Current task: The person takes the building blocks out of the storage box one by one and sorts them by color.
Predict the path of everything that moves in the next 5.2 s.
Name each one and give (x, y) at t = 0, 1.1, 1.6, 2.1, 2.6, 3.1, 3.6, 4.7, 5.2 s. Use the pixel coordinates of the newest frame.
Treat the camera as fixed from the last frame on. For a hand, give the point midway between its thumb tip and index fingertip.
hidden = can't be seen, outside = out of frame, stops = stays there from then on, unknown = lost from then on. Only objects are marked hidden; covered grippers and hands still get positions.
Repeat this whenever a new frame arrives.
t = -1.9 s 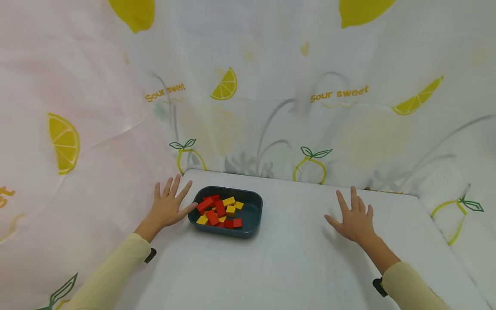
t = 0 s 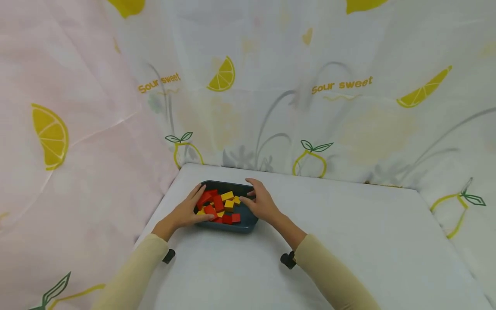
right hand: (239, 189) (208, 195) (206, 195) (199, 196) (194, 201) (194, 202) (194, 203) (196, 196) (197, 197)

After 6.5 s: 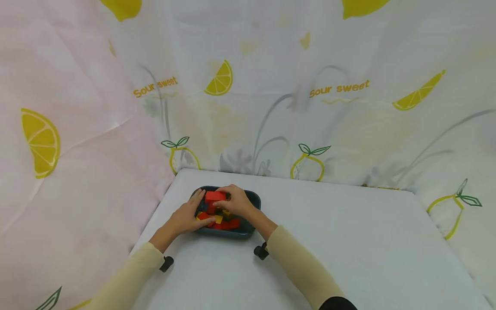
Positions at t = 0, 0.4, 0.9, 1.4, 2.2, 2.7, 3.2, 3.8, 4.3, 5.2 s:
red rectangular block: (215, 196) (225, 196) (238, 194) (245, 194) (262, 197) (262, 202) stops
left hand: (203, 205) (200, 208) (191, 207) stops
right hand: (209, 199) (220, 199) (231, 196) (239, 197) (257, 199) (259, 206) stops

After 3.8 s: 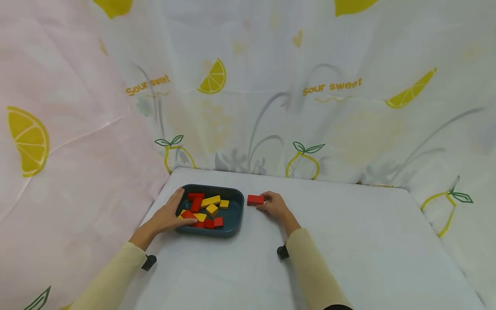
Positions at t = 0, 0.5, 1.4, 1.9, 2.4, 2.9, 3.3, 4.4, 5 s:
right hand: (254, 204) (255, 203) (254, 203) (254, 203) (253, 199) (257, 190) (257, 189) (226, 197) (205, 206)

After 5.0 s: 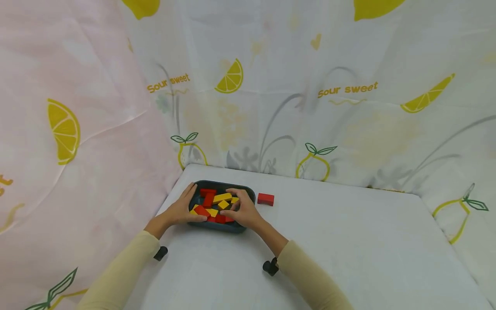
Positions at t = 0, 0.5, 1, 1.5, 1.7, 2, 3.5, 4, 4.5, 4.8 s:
red rectangular block: (201, 211) (201, 211) (201, 211) (201, 211) (201, 211) (203, 212) (204, 208) (205, 202) (206, 199) (210, 197)
right hand: (219, 202) (207, 205) (200, 208) (197, 211) (196, 212) (197, 214) (198, 211) (199, 205) (200, 201) (203, 198)

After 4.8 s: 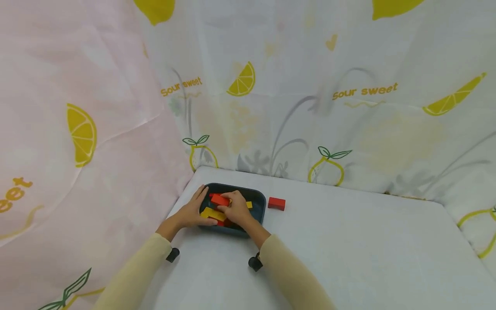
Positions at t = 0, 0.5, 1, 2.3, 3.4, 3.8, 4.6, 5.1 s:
red rectangular block: (220, 200) (221, 200) (230, 202) (267, 201) (297, 206) (295, 209) stops
right hand: (214, 201) (215, 203) (224, 204) (261, 203) (292, 209) stops

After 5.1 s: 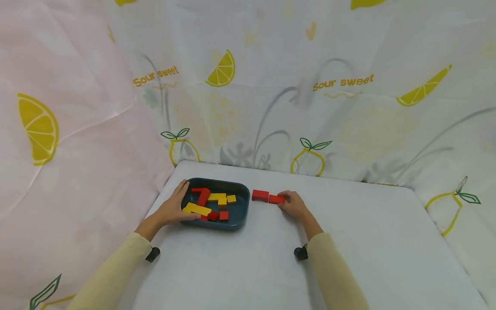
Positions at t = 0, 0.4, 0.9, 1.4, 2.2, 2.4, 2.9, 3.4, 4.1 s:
right hand: (275, 201) (274, 201) (274, 201) (273, 200) (273, 200) (274, 199) (272, 187) (252, 191) (226, 195)

